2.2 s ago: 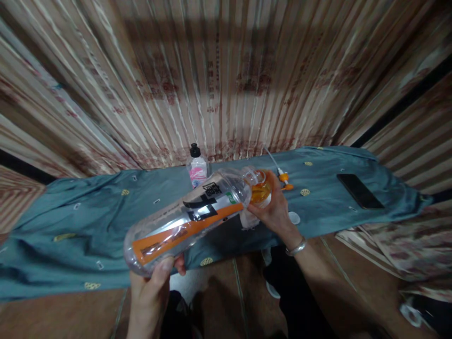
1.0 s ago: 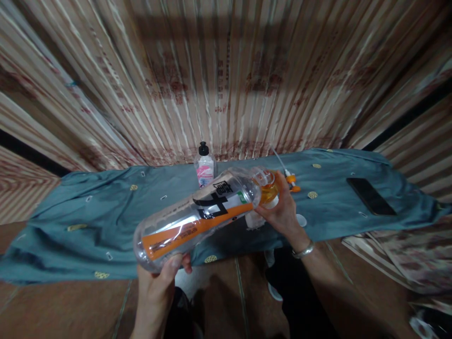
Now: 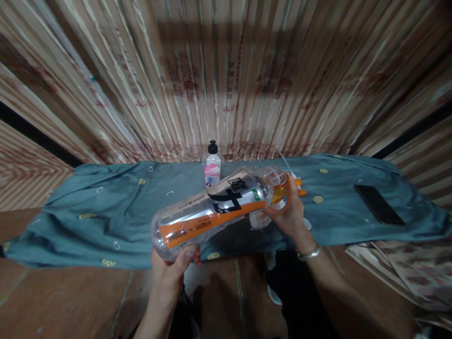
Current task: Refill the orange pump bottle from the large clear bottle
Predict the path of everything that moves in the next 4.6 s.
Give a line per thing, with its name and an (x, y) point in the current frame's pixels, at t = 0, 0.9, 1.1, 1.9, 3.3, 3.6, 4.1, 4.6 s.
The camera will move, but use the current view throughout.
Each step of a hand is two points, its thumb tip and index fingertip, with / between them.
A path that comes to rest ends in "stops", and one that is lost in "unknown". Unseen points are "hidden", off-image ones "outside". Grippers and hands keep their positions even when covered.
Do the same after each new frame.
left hand: (195, 241)/(193, 247) (195, 240)/(187, 235) (195, 240)/(189, 235) (191, 242)/(192, 245) (186, 239)/(189, 244) stops

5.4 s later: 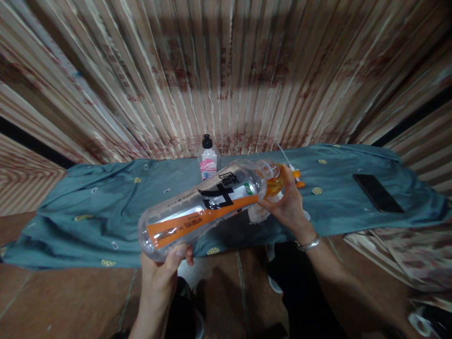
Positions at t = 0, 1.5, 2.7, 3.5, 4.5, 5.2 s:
large clear bottle with orange and silver label: (205, 207) (204, 203) (204, 203) (208, 203) (214, 203) (214, 204)
left hand: (186, 238)/(181, 234) (181, 235)/(185, 221) (184, 233)/(183, 224) (189, 232)/(191, 224) (199, 229)/(195, 223) (200, 228)/(196, 227)

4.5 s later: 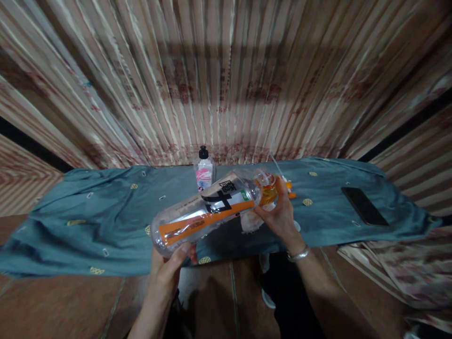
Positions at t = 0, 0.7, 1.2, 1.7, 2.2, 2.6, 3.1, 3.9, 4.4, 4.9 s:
left hand: (191, 236)/(189, 230) (193, 235)/(189, 235) (192, 235)/(186, 232) (192, 235)/(180, 221) (191, 236)/(172, 214) (192, 237)/(172, 211) (192, 238)/(163, 210) (184, 243)/(156, 211) stops

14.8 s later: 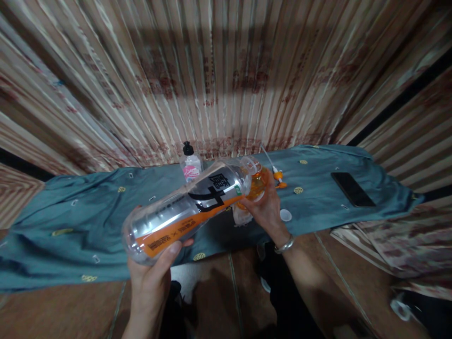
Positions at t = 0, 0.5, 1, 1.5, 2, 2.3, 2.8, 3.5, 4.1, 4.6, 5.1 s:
left hand: (180, 234)/(142, 208) (180, 235)/(143, 208) (181, 234)/(143, 208) (180, 235)/(141, 207) (180, 235)/(142, 207) (180, 234)/(142, 207) (180, 234)/(141, 207) (180, 234)/(142, 206) (180, 233)/(143, 207) (180, 234)/(142, 206) (180, 234)/(152, 212)

